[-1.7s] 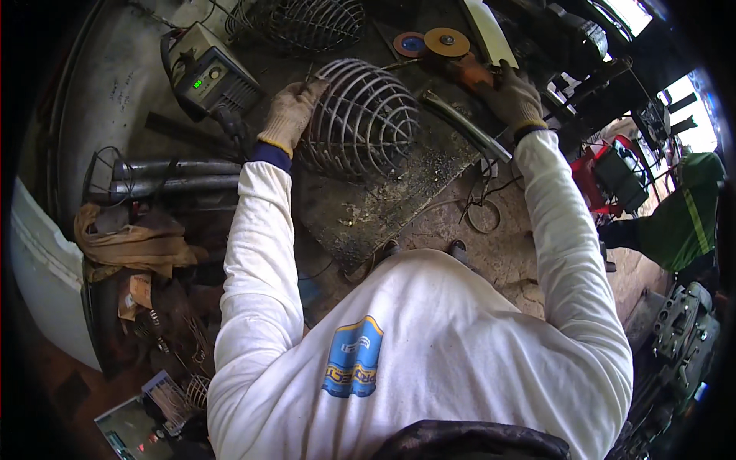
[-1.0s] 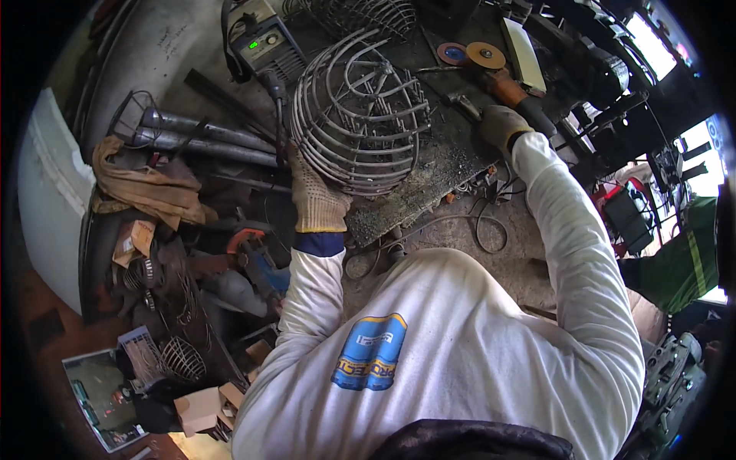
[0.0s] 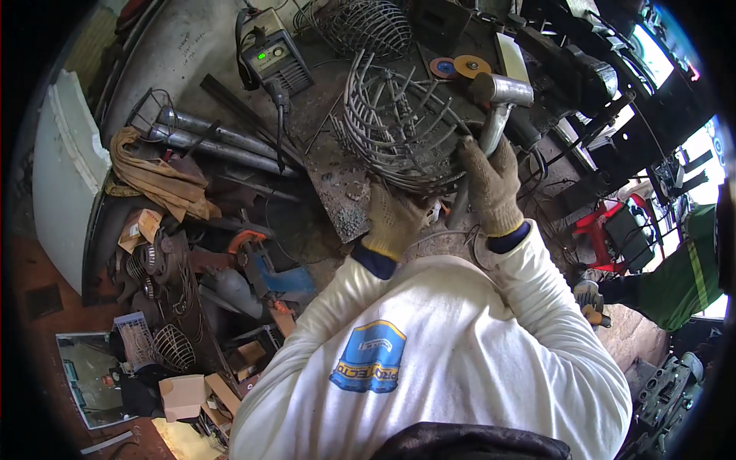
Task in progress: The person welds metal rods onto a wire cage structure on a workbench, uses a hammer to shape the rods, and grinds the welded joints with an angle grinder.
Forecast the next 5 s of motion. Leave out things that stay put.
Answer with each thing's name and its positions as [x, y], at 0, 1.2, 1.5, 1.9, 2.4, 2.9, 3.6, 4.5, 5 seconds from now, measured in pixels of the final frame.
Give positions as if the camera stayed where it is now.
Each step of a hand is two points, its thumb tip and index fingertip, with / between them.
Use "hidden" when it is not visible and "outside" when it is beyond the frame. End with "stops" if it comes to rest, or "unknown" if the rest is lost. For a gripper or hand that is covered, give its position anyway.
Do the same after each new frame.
dome-shaped wire cage: [405, 124] [401, 127] [406, 106] [411, 97] [406, 110] [421, 138] [435, 134] [416, 112] [407, 100]
steel hammer with metal handle: [489, 138] [472, 79] [501, 69] [491, 129] [466, 130] [503, 167] [531, 204] [624, 249] [607, 246]
left hand: [370, 176]/[402, 159] [307, 119]/[331, 103] [314, 116]/[345, 102] [378, 149]/[417, 139] [336, 121]/[356, 108] [360, 163]/[374, 134] [378, 149]/[386, 122] [361, 131]/[365, 114] [343, 129]/[355, 118]
right hand: [464, 140]/[463, 134] [451, 80]/[454, 86] [482, 58]/[474, 63] [486, 108]/[474, 106] [442, 116]/[431, 98] [486, 175]/[483, 156] [514, 215]/[528, 190] [542, 198]/[555, 167] [532, 195]/[536, 168]

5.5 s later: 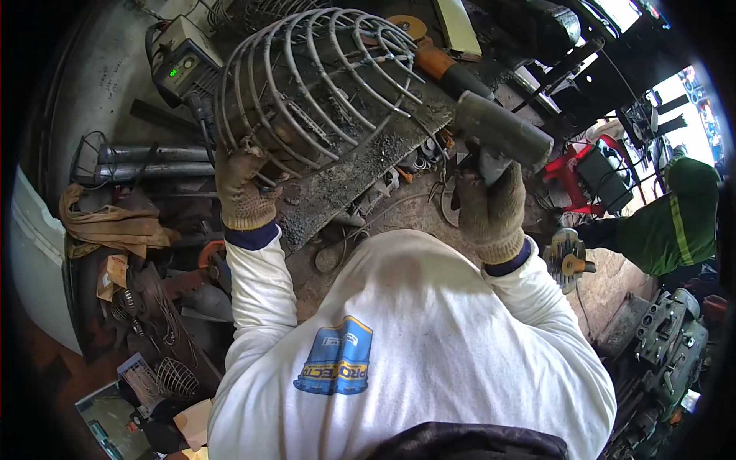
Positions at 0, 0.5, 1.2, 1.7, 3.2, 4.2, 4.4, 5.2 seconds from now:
dome-shaped wire cage: [316, 92] [311, 95] [312, 96] [316, 92] [310, 78] [308, 82] [302, 81] [298, 79]
steel hammer with metal handle: [495, 161] [481, 156] [447, 151] [507, 139] [468, 156] [443, 162] [536, 134] [506, 143]
left hand: [252, 148]/[254, 117] [230, 164]/[235, 119] [240, 167]/[244, 123] [242, 167]/[236, 120] [212, 173]/[212, 126] [221, 153]/[240, 107] [218, 150]/[233, 104] [210, 158]/[223, 125]
right hand: [463, 174]/[484, 137] [451, 167]/[465, 142] [447, 178]/[431, 162] [504, 166]/[471, 153] [471, 187]/[455, 162] [441, 186]/[428, 179] [528, 162]/[491, 133] [499, 165]/[472, 141]

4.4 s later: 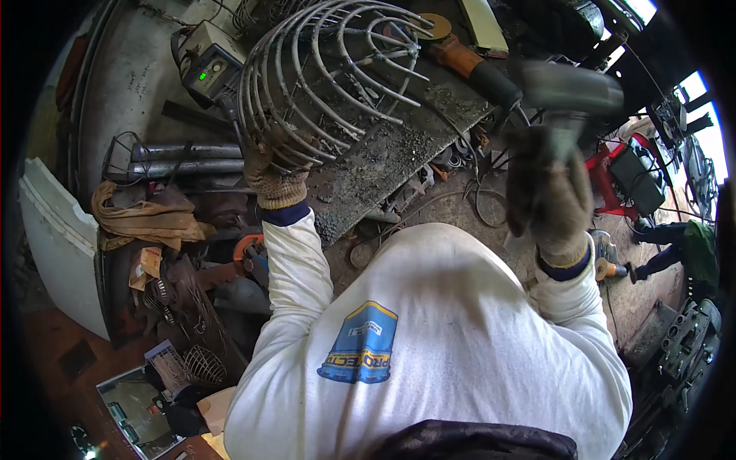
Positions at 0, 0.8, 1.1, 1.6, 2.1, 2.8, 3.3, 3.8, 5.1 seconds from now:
dome-shaped wire cage: [328, 83] [324, 82] [316, 77] [328, 80] [330, 85] [324, 90] [311, 82] [310, 98] [291, 118]
steel hammer with metal handle: [559, 133] [528, 140] [511, 150] [495, 160] [468, 170] [475, 146] [504, 165] [470, 158] [433, 123]
left hand: [249, 151]/[261, 107] [242, 159]/[253, 128] [229, 165]/[243, 135] [249, 162]/[256, 119] [257, 167]/[262, 126] [250, 156]/[252, 118] [241, 161]/[242, 123] [242, 176]/[239, 133] [242, 187]/[238, 164]
right hand: [550, 162]/[515, 132] [521, 165]/[495, 141] [504, 184]/[481, 175] [492, 179]/[469, 171] [464, 190]/[453, 185] [475, 167]/[483, 133] [476, 182]/[490, 143] [466, 178]/[466, 170] [434, 135]/[434, 99]

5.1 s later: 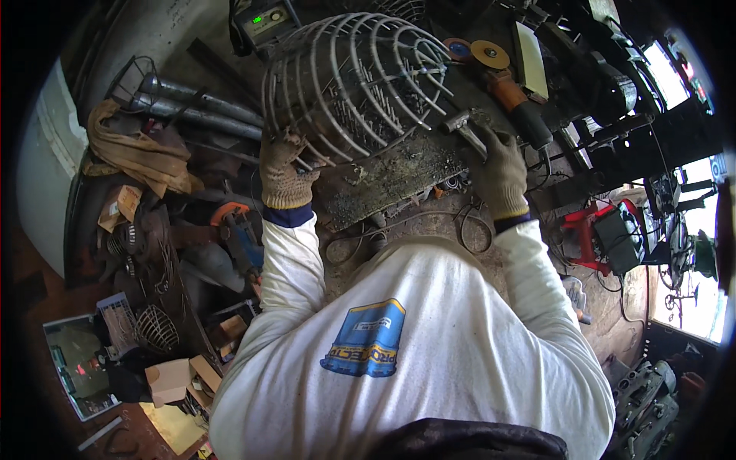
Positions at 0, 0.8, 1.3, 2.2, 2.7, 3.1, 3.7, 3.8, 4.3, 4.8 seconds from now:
dome-shaped wire cage: [354, 87] [392, 75] [377, 77] [369, 102] [368, 97] [370, 103] [357, 93] [351, 89] [389, 82] [446, 60]
steel hammer with metal handle: [474, 140] [488, 155] [488, 155] [488, 155] [488, 155] [488, 155] [477, 147] [477, 144] [515, 146] [508, 149]
left hand: [278, 137]/[281, 113] [292, 88]/[336, 70] [301, 55]/[321, 51] [314, 66]/[319, 66] [318, 65]/[322, 59] [304, 74]/[318, 71] [265, 108]/[284, 92] [258, 108]/[276, 93] [294, 124]/[312, 98] [389, 86]/[401, 60]
right hand: [474, 151]/[485, 120] [422, 154]/[412, 132] [435, 182]/[434, 151] [458, 191]/[459, 175] [457, 196]/[457, 181] [469, 187]/[473, 171] [484, 162]/[488, 145] [484, 161]/[487, 146] [512, 148]/[495, 140] [499, 147]/[500, 127]

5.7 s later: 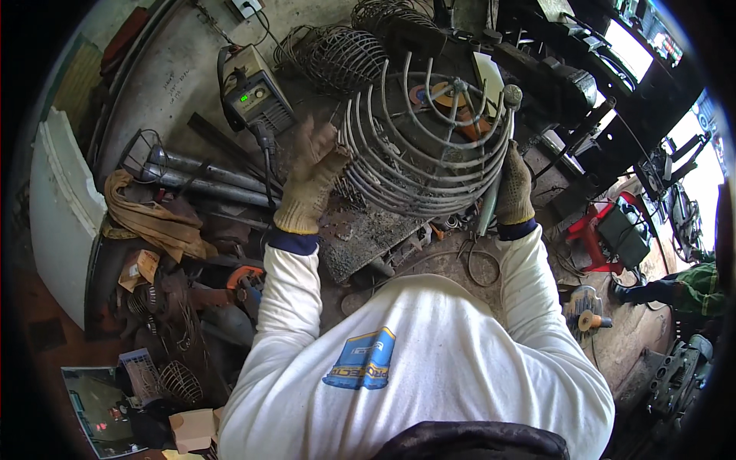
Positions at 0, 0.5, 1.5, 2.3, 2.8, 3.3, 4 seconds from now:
dome-shaped wire cage: [423, 140] [407, 173] [392, 165] [408, 154] [412, 153] [407, 145] [400, 143]
steel hammer with metal handle: [499, 155] [518, 154] [511, 204] [508, 181] [619, 228] [618, 225] [472, 179]
left hand: [337, 145]/[331, 119] [358, 153]/[355, 148] [375, 143]/[356, 153] [359, 139]/[350, 133] [358, 139]/[350, 132] [345, 128]/[340, 123] [348, 125]/[338, 118]
right hand: [508, 147]/[491, 135] [509, 155]/[509, 154] [486, 223]/[494, 187] [507, 208]/[487, 175] [532, 215]/[525, 169] [545, 243]/[559, 182] [473, 220]/[465, 182]

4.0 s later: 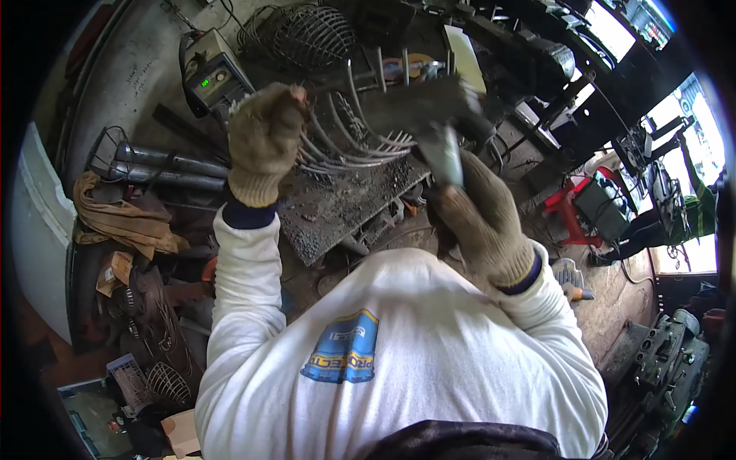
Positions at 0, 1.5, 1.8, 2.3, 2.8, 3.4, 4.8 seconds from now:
dome-shaped wire cage: [362, 117] [358, 124] [349, 139] [321, 147] [323, 153] [342, 149] [326, 118]
steel hammer with metal handle: [442, 152] [478, 164] [482, 144] [434, 150] [436, 155] [444, 156] [444, 156]
left hand: [305, 101]/[296, 94] [315, 100]/[308, 101] [286, 114]/[288, 110] [222, 100]/[255, 95] [250, 109]/[263, 109] [237, 111]/[260, 104] [229, 111]/[252, 100]
right hand: [444, 196]/[435, 155] [453, 197]/[466, 151] [479, 160]/[468, 142] [434, 153]/[437, 135] [433, 156]/[437, 137] [457, 142]/[423, 138] [472, 145]/[429, 135]

